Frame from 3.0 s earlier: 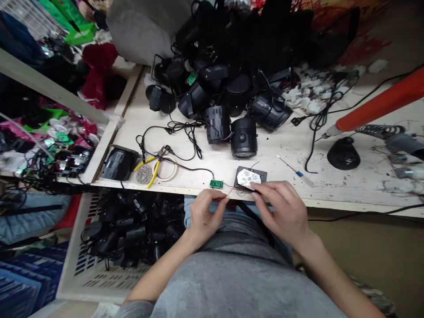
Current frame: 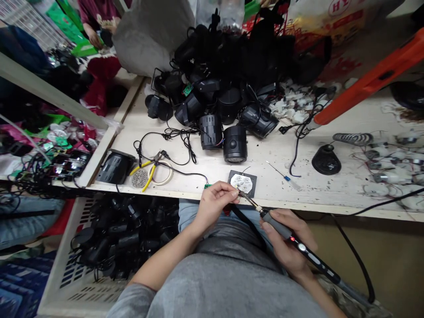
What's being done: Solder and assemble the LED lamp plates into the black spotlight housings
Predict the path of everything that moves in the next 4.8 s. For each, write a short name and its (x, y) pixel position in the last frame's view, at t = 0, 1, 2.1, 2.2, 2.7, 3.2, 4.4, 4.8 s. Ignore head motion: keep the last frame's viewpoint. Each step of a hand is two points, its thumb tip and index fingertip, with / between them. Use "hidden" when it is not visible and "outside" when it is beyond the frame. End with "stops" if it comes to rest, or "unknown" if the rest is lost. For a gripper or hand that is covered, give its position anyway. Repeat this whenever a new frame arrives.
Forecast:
white LED lamp plate: (241, 183) (241, 183) (241, 183) (241, 183) (243, 183) (244, 179) (262, 170) (275, 171)
soldering iron: (298, 245) (300, 242) (299, 219) (303, 223) (351, 177) (341, 172) outside outside
black soldering iron stand with coil: (326, 160) (326, 160) (326, 160) (326, 160) (332, 158) (325, 158) (298, 182) (299, 181)
left hand: (242, 191)/(235, 192) (244, 192)/(237, 194) (240, 198)/(241, 203) (242, 198)/(243, 202) (258, 203)/(263, 204) (261, 193)/(269, 196) (274, 189)/(286, 190) (295, 188)/(305, 186)
right hand: (265, 221)/(270, 214) (267, 218)/(272, 212) (284, 199)/(288, 195) (284, 199)/(287, 196) (321, 165)/(359, 154) (322, 164)/(340, 149) (342, 230)/(343, 212) (342, 229)/(341, 212)

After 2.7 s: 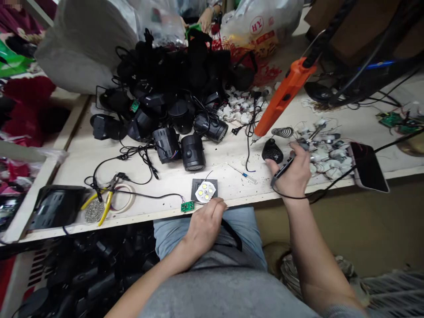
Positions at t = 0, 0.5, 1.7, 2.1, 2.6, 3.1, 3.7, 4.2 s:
white LED lamp plate: (205, 191) (208, 186) (221, 174) (229, 174) (225, 175) stops
soldering iron: (284, 167) (274, 166) (309, 230) (308, 229) (305, 227) (304, 225) (302, 225) (305, 220)
black soldering iron stand with coil: (272, 152) (269, 152) (252, 178) stops
left hand: (221, 207)/(227, 207) (225, 196)/(232, 197) (234, 190)/(243, 188) (248, 185)/(255, 182) (246, 182)/(250, 189) stops
right hand: (267, 159)/(290, 145) (269, 158)/(278, 143) (288, 214)/(283, 199) (287, 213)/(282, 199) (285, 211)/(276, 200) (283, 209)/(275, 199) (281, 206)/(272, 200) (282, 202)/(272, 198)

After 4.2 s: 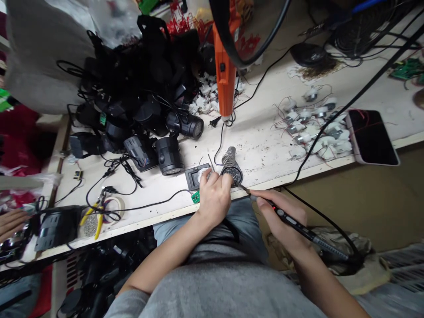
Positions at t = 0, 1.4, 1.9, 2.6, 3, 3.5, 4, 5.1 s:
white LED lamp plate: (203, 174) (202, 173) (202, 174) (193, 182) (189, 183) (191, 182) (190, 182) (188, 180)
small green circuit board: (196, 197) (196, 197) (196, 197) (191, 201) (180, 206) (180, 206) (180, 206) (190, 198)
soldering iron: (284, 216) (287, 217) (290, 219) (226, 211) (203, 194) (204, 193) (204, 193) (205, 211)
black soldering iron stand with coil: (232, 174) (232, 173) (232, 174) (223, 173) stops
left hand: (224, 181)/(231, 186) (224, 182)/(231, 187) (224, 183)/(230, 187) (182, 203)/(187, 204) (179, 196)/(178, 196) (181, 193)/(179, 193) (177, 192)/(174, 193) (187, 198)/(187, 198)
right hand: (260, 197)/(250, 194) (262, 199)/(253, 193) (265, 199)/(256, 194) (215, 201)/(206, 196) (194, 190)/(184, 178) (195, 189)/(186, 178) (196, 189)/(187, 177) (197, 200)/(196, 191)

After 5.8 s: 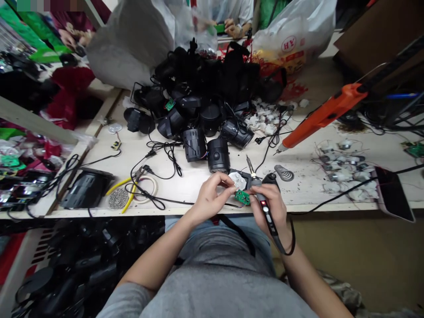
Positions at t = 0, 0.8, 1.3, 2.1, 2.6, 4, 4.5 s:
small green circuit board: (242, 197) (244, 189) (238, 186) (238, 186) (239, 182) (236, 183) (235, 182)
soldering iron: (264, 207) (268, 195) (258, 187) (254, 191) (257, 193) (250, 192) (247, 192)
right hand: (254, 197)/(253, 189) (253, 184)/(253, 176) (244, 176)/(243, 169) (242, 177)/(240, 169) (247, 184)/(243, 174) (239, 182)/(237, 171) (238, 182)/(235, 171)

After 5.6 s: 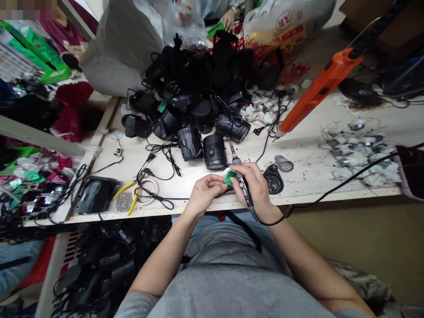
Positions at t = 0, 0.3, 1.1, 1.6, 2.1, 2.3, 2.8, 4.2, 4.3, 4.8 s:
small green circuit board: (229, 178) (229, 178) (231, 178) (234, 179) (235, 179) (235, 179) (235, 179) (240, 180) stops
soldering iron: (243, 186) (243, 187) (245, 186) (281, 207) (253, 187) (253, 187) (252, 188) (300, 230) (300, 229) (295, 227)
right hand: (234, 178)/(230, 167) (234, 177)/(229, 167) (235, 178)/(231, 167) (256, 191)/(259, 180) (239, 175)/(239, 166) (239, 174)/(239, 166) (239, 175)/(238, 166) (275, 214)/(269, 209) (273, 214)/(269, 210) (271, 212)/(266, 209)

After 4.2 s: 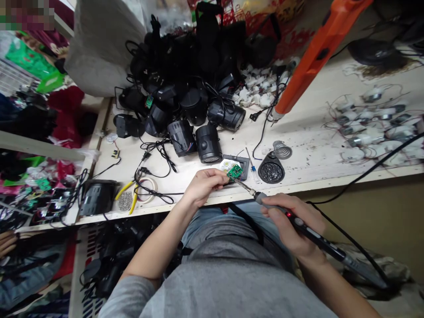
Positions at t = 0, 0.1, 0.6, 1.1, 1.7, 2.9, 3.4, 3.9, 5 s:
soldering iron: (297, 222) (297, 221) (291, 219) (296, 222) (292, 222) (291, 224) (298, 226) (386, 206) (304, 183)
right hand: (270, 206)/(263, 202) (268, 206)/(263, 202) (265, 204)/(259, 202) (269, 206)/(263, 203) (265, 206)/(260, 205) (263, 208)/(257, 206) (270, 207)/(264, 206) (328, 178)/(326, 170) (251, 169)/(246, 164)

